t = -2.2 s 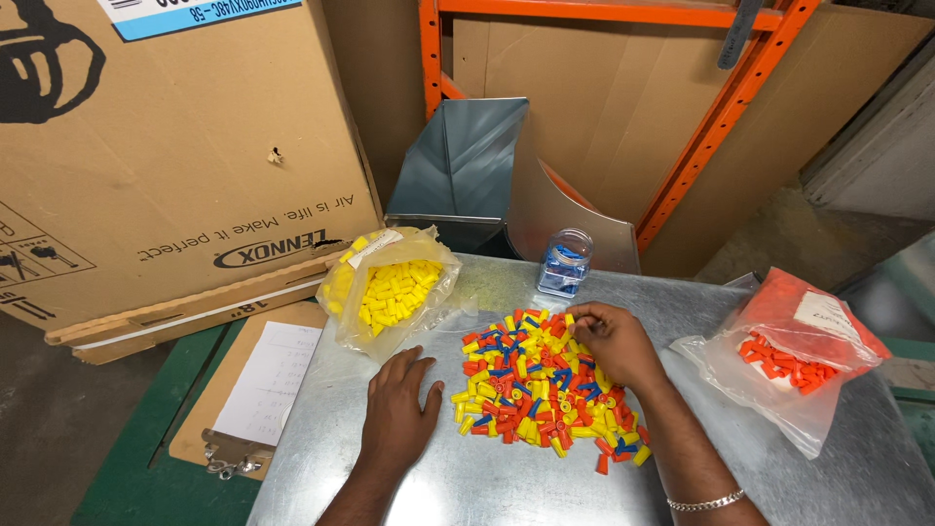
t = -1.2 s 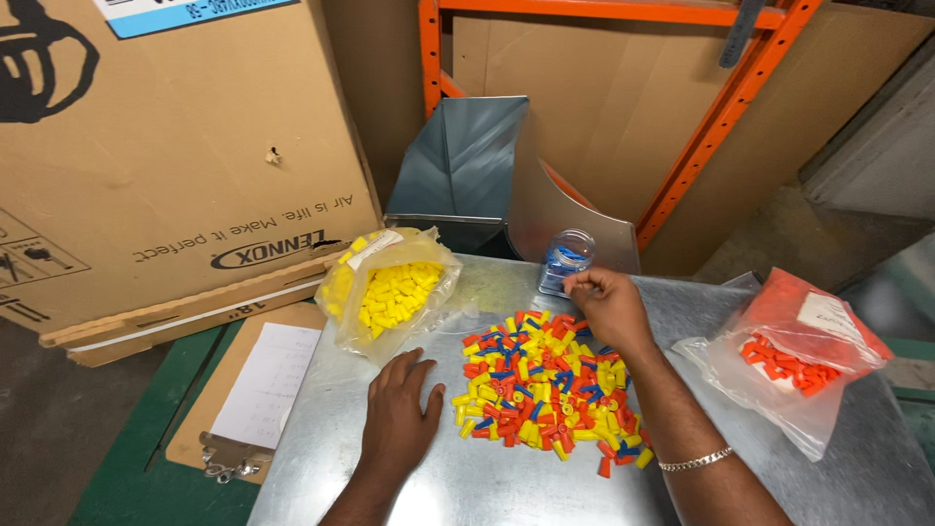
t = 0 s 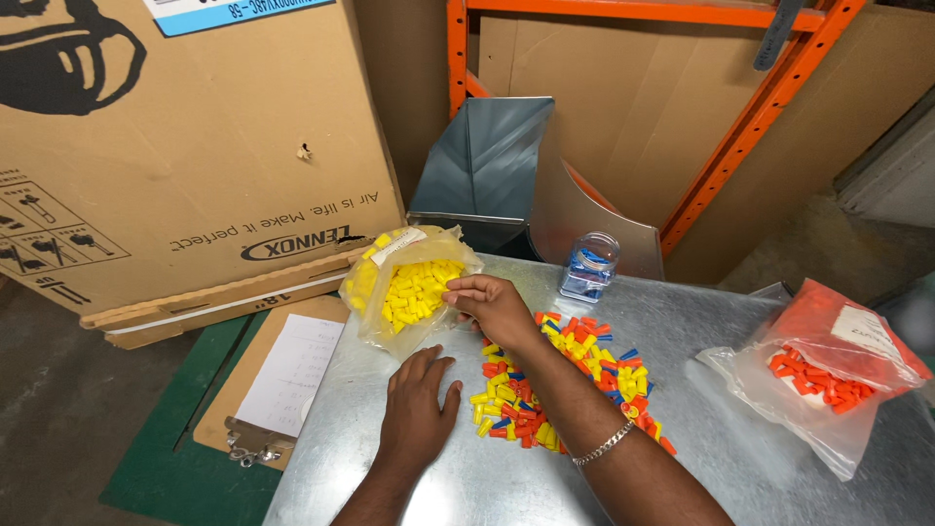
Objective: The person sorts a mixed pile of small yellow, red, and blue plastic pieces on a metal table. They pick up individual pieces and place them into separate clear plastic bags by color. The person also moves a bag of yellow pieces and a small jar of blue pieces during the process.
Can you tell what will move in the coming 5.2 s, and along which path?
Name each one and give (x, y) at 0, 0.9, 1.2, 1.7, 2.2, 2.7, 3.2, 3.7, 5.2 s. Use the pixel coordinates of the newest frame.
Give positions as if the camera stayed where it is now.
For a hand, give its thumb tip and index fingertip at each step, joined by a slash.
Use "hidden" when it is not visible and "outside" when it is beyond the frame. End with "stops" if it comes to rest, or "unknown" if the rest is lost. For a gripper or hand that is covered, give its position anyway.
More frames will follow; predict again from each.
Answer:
red plastic piece: hidden (591, 324) (603, 326) (804, 388) hidden hidden hidden hidden hidden
red plastic piece: hidden hidden hidden hidden (642, 362) (803, 374) hidden hidden hidden
blue plastic piece: hidden hidden hidden (629, 354) (629, 354) (629, 354) hidden hidden (620, 264)
right hand: (447, 295)/(445, 283) (598, 323)/(594, 312) (592, 324)/(590, 317) (812, 403)/(810, 379) (637, 357)/(638, 362) (800, 381)/(804, 385) (628, 344)/(622, 333) (615, 322)/(611, 313) (625, 274)/(626, 266)

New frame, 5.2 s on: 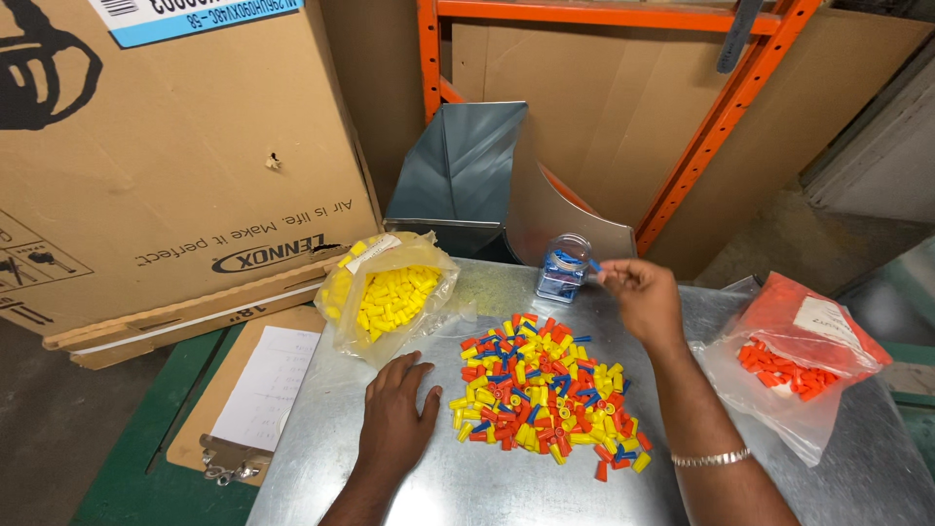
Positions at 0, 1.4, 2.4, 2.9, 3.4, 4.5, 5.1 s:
blue plastic piece: (581, 339) (593, 262) hidden hidden hidden hidden hidden
yellow plastic piece: hidden (615, 366) (580, 299) hidden hidden hidden hidden
yellow plastic piece: hidden hidden hidden hidden (618, 380) (630, 360) hidden
right hand: (598, 273)/(599, 265) (608, 261)/(597, 259) (582, 308)/(578, 295) (424, 309)/(415, 289) (621, 372)/(609, 357) (640, 366)/(635, 363) (430, 284)/(424, 276)

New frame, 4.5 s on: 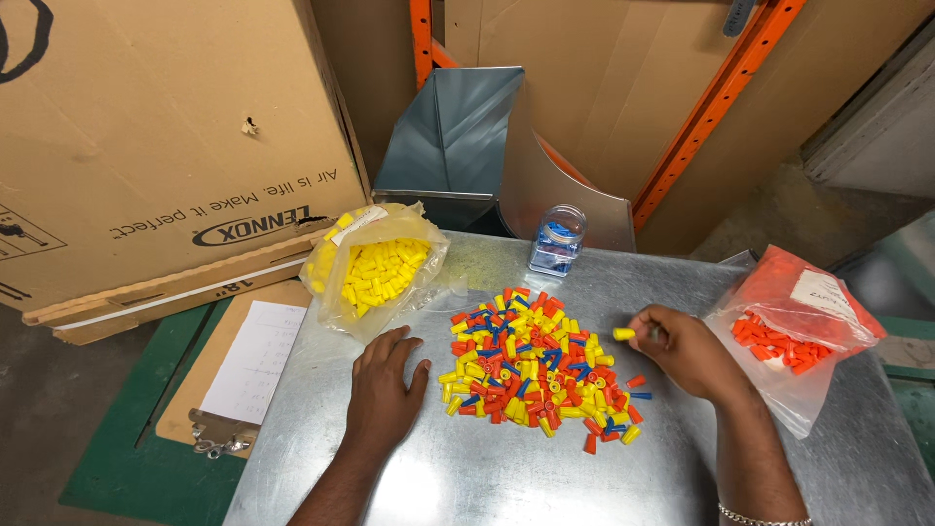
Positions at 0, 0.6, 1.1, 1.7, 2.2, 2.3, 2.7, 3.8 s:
pile of mixed yellow, red and blue plastic pieces: (533, 365) (533, 365) (533, 365) (533, 365) (543, 364) (543, 362) (549, 345) (550, 339)
left hand: (424, 364)/(420, 342) (423, 363)/(421, 341) (427, 366)/(424, 343) (477, 406)/(444, 333) (532, 429)/(506, 318) (536, 423)/(512, 316) (549, 405)/(524, 307) (428, 359)/(425, 340)
right hand: (635, 340)/(629, 338) (419, 256)/(412, 248) (648, 384)/(650, 353) (590, 473)/(644, 368) (553, 443)/(589, 350) (554, 437)/(587, 346) (565, 419)/(586, 331) (656, 368)/(652, 358)

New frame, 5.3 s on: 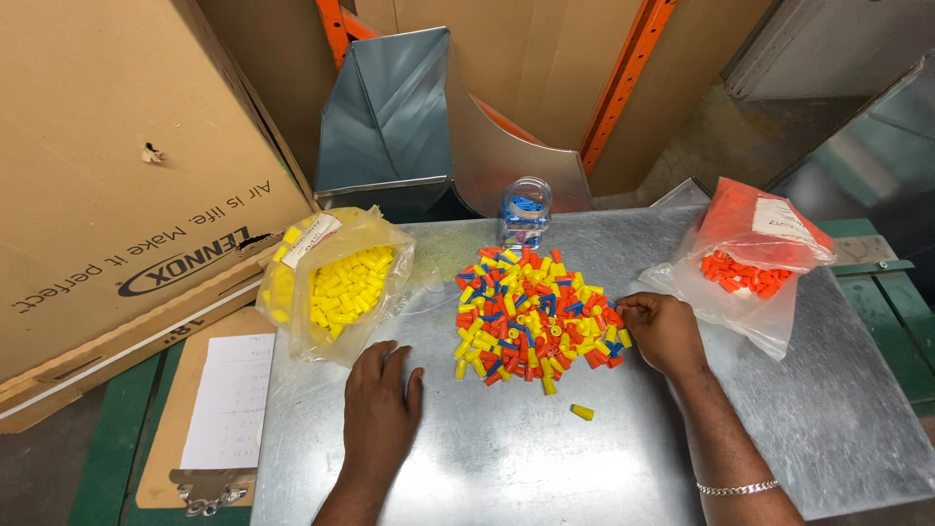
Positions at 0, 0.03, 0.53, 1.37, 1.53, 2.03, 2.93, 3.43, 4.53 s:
yellow plastic piece: hidden hidden hidden hidden hidden (597, 287) (382, 301) hidden hidden
yellow plastic piece: hidden hidden hidden hidden hidden hidden hidden (555, 268) (420, 316)
right hand: (626, 310)/(618, 302) (627, 309)/(618, 302) (559, 408)/(560, 391) (412, 298)/(408, 269) (522, 280)/(515, 267) (608, 289)/(597, 282) (396, 311)/(392, 290) (569, 272)/(563, 264) (425, 305)/(424, 308)

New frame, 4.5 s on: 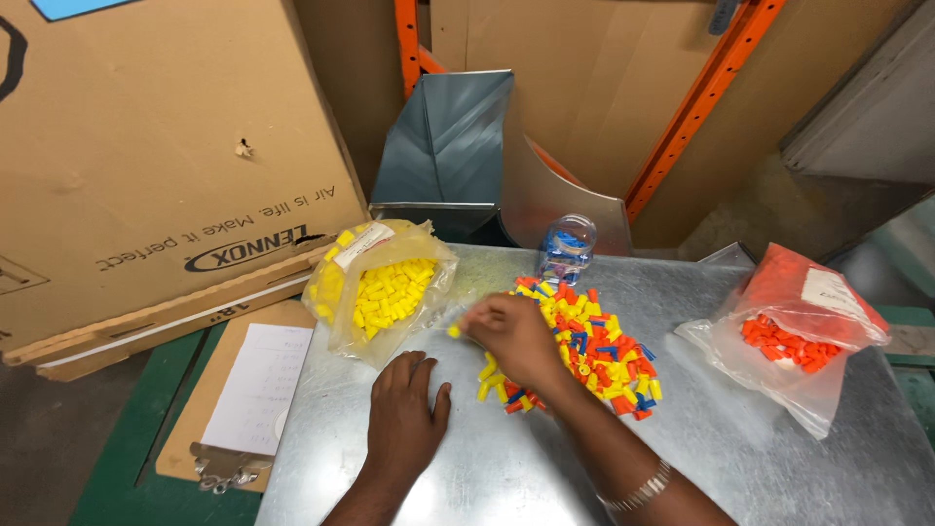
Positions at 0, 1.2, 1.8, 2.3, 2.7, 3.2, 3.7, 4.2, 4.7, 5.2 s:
yellow plastic piece: hidden (583, 297) (444, 312) hidden hidden hidden hidden hidden hidden hidden
yellow plastic piece: hidden hidden hidden hidden hidden (584, 302) (424, 297) hidden hidden hidden
right hand: (461, 322)/(459, 325) (582, 302)/(581, 294) (450, 311)/(450, 309) (546, 285)/(543, 286) (575, 295)/(582, 307) (573, 302)/(579, 307) (422, 295)/(423, 292) (574, 283)/(563, 284) (594, 306)/(597, 302) (592, 301)/(590, 297)

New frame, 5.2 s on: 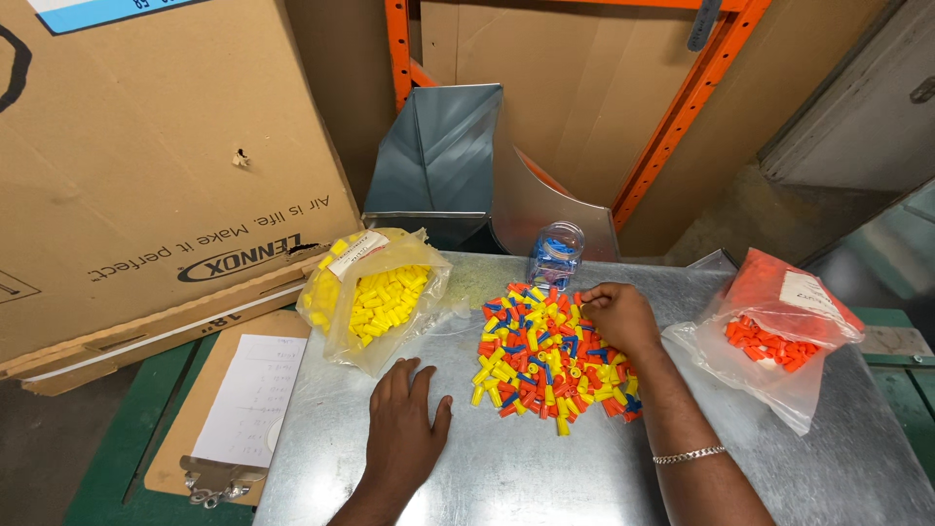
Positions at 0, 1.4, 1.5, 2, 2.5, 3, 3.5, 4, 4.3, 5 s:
yellow plastic piece: hidden hidden hidden (570, 300) (496, 322) hidden hidden hidden hidden hidden
yellow plastic piece: hidden hidden hidden hidden hidden (617, 327) (617, 327) (586, 299) (533, 314) (400, 291)
right hand: (583, 305)/(581, 301) (565, 280)/(553, 281) (583, 284)/(575, 291) (570, 307)/(574, 305) (507, 319)/(501, 317) (443, 308)/(435, 302) (621, 311)/(617, 307) (593, 297)/(594, 296) (535, 318)/(541, 318) (403, 298)/(403, 269)

